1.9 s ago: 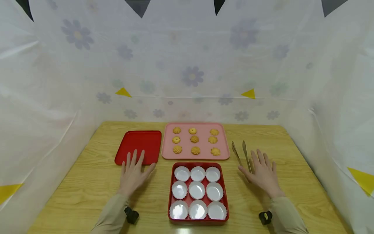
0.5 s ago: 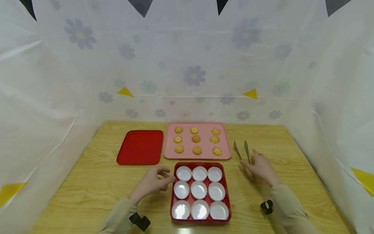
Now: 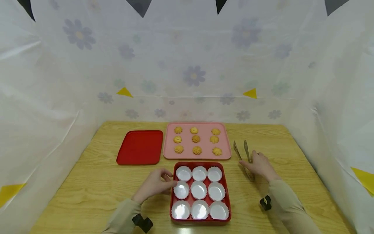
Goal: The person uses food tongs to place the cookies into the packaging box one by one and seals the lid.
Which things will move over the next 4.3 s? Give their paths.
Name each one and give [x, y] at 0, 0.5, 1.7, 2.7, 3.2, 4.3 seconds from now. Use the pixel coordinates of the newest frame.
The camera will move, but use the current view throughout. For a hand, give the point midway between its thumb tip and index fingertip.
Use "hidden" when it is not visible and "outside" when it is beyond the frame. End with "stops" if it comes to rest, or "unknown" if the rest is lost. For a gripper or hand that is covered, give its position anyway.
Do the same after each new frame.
metal food tongs: [245, 161] [246, 161] [246, 160] [247, 154] [245, 152] [232, 155]
right hand: [248, 158] [247, 160] [246, 163] [251, 159] [247, 158] [236, 161]

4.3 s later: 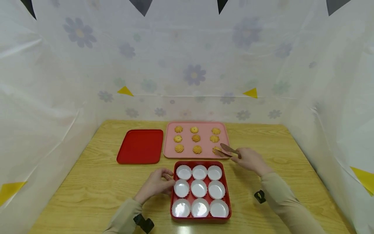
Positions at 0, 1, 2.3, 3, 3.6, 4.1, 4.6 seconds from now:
metal food tongs: [233, 154] [230, 155] [228, 152] [214, 157] [203, 169] [200, 170] [199, 172]
golden flower-shaped cookie: [217, 151] [217, 151] [215, 146] [197, 150] [187, 168] [185, 170] [184, 173]
right hand: [236, 160] [233, 160] [230, 154] [217, 164] [207, 174] [204, 175] [202, 174]

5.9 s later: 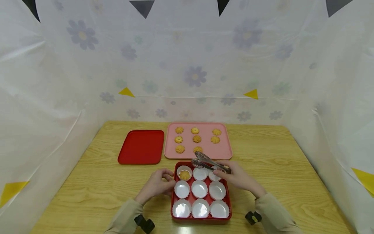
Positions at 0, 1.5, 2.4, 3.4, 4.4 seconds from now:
metal food tongs: [212, 165] [229, 148] [225, 143] [224, 143] [227, 145]
right hand: [214, 168] [231, 152] [229, 148] stops

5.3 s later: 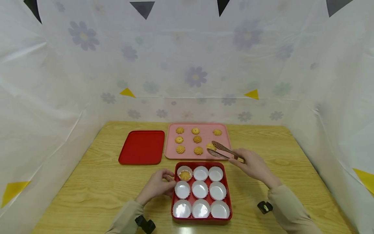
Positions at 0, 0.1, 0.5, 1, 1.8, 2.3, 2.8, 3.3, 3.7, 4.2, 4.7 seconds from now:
metal food tongs: [227, 154] [226, 155] [223, 167] [219, 170] [216, 171] [215, 171] [217, 171] [221, 169] [223, 163] [227, 154] [232, 148]
golden flower-shaped cookie: [211, 147] [210, 150] [204, 164] [202, 170] [201, 172] [200, 173] [200, 176] stops
right hand: [230, 160] [230, 162] [226, 169] [223, 172] [222, 174] [221, 174] [221, 173] [223, 172] [226, 167] [230, 158] [234, 155]

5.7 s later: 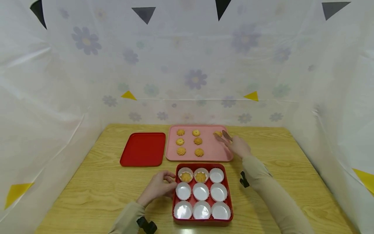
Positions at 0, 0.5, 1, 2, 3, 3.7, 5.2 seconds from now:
metal food tongs: [227, 140] [225, 139] [224, 138] [225, 138] [228, 139] [232, 145] [228, 168]
golden flower-shaped cookie: [218, 134] [218, 134] [218, 134] [220, 133] [220, 133] [216, 140] [216, 172]

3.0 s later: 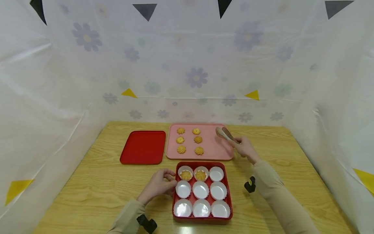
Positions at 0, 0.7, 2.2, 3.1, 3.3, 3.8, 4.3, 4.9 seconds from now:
metal food tongs: [228, 138] [232, 144] [228, 167] [226, 169] [226, 170] [226, 170] [226, 169] [224, 161]
golden flower-shaped cookie: [220, 132] [217, 138] [216, 171] [216, 173] [216, 173] [215, 174] stops
right hand: [231, 141] [236, 149] [232, 169] [232, 172] [231, 172] [229, 171] [230, 170] [229, 164]

